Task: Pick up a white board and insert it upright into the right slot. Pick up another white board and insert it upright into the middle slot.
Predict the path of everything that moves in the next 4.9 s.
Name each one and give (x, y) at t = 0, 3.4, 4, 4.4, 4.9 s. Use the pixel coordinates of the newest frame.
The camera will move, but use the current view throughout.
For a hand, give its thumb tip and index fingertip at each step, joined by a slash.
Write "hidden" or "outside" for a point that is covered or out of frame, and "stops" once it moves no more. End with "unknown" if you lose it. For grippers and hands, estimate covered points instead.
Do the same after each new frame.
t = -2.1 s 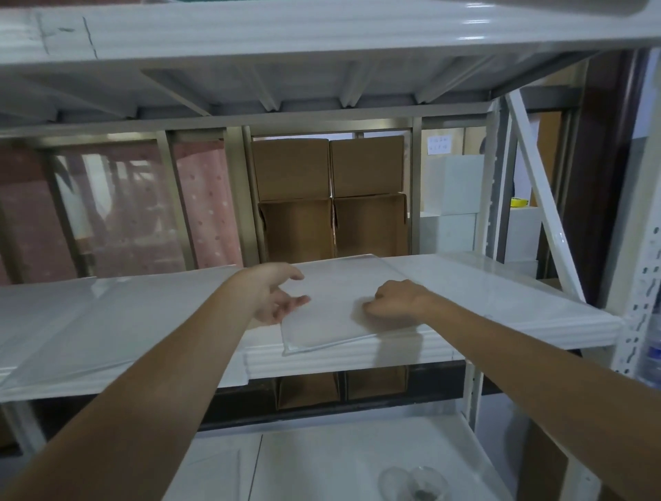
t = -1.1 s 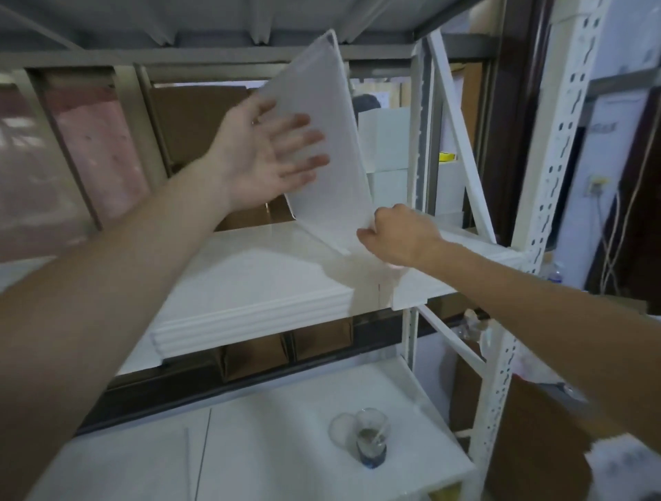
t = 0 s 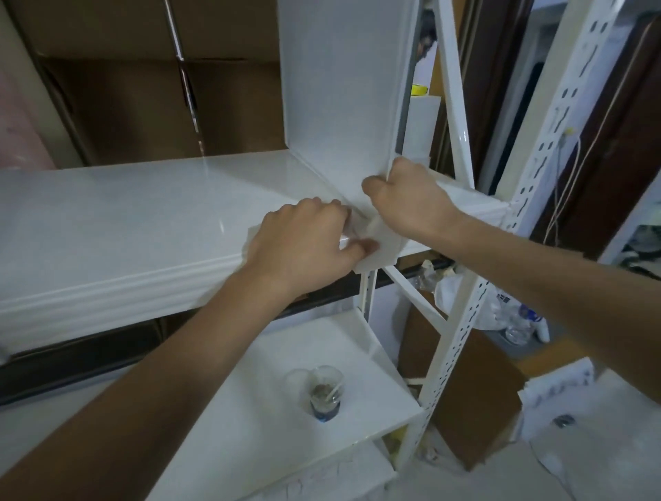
left hand: (377, 236)/(345, 226) outside outside outside outside
right hand: (366, 176)/(372, 193) outside outside outside outside

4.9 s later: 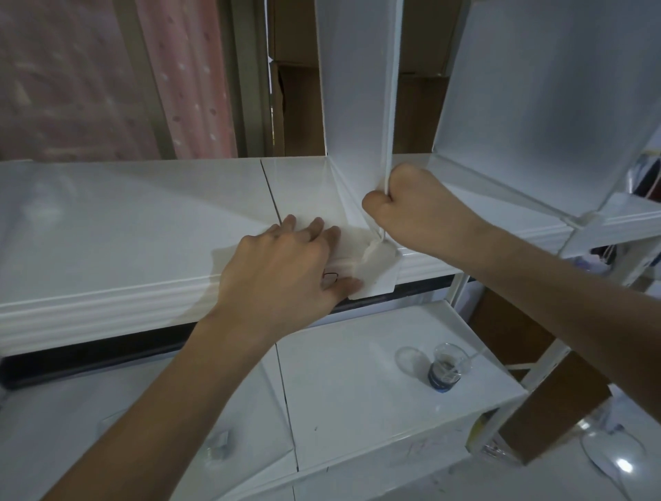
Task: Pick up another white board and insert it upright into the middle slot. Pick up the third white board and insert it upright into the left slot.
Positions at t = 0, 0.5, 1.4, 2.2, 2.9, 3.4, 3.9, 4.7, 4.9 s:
translucent white divider board: (358, 98) (360, 89) (363, 86) (364, 102) (314, 109) (308, 99) (294, 89) stops
translucent white divider board: (10, 201) (10, 201) (10, 201) (10, 201) (10, 201) (10, 201) (10, 201) outside outside
left hand: (358, 275)/(325, 241) (360, 276)/(328, 241) (392, 253)/(334, 251) (309, 277)/(264, 231) (254, 291)/(206, 254) (256, 293)/(208, 251) outside outside outside
right hand: (372, 193)/(394, 212) (365, 204)/(379, 225) (374, 226)/(393, 233) (347, 246)/(409, 269) (306, 247)/(354, 278) (298, 253)/(355, 278) (240, 299)/(260, 311) outside outside

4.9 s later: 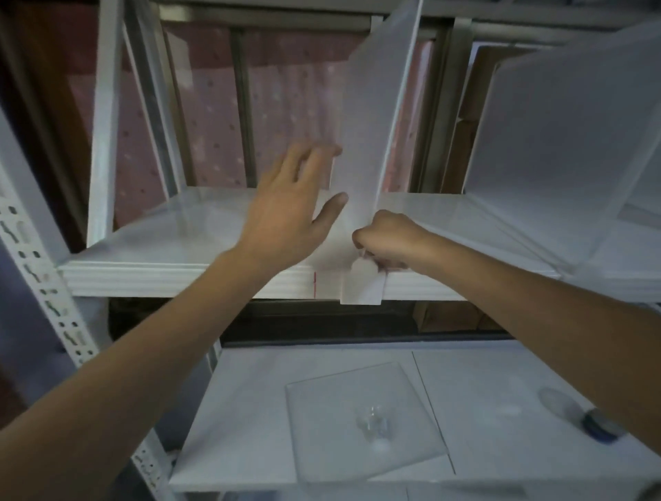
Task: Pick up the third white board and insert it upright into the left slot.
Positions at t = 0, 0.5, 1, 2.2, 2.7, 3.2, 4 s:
translucent white divider board: (372, 129) (380, 140) (355, 148) (356, 152) (357, 149) (344, 156) (299, 169)
left hand: (344, 196)/(337, 156) (352, 281)/(337, 242) (351, 278)/(338, 241) (354, 278)/(341, 242) (348, 283)/(337, 250) (278, 242)/(256, 261) (273, 243)/(249, 265)
right hand: (358, 242)/(362, 243) (365, 228)/(362, 231) (362, 224)/(367, 226) (365, 217)/(365, 233) (352, 230)/(370, 262) (340, 254)/(377, 282) (291, 256)/(329, 267)

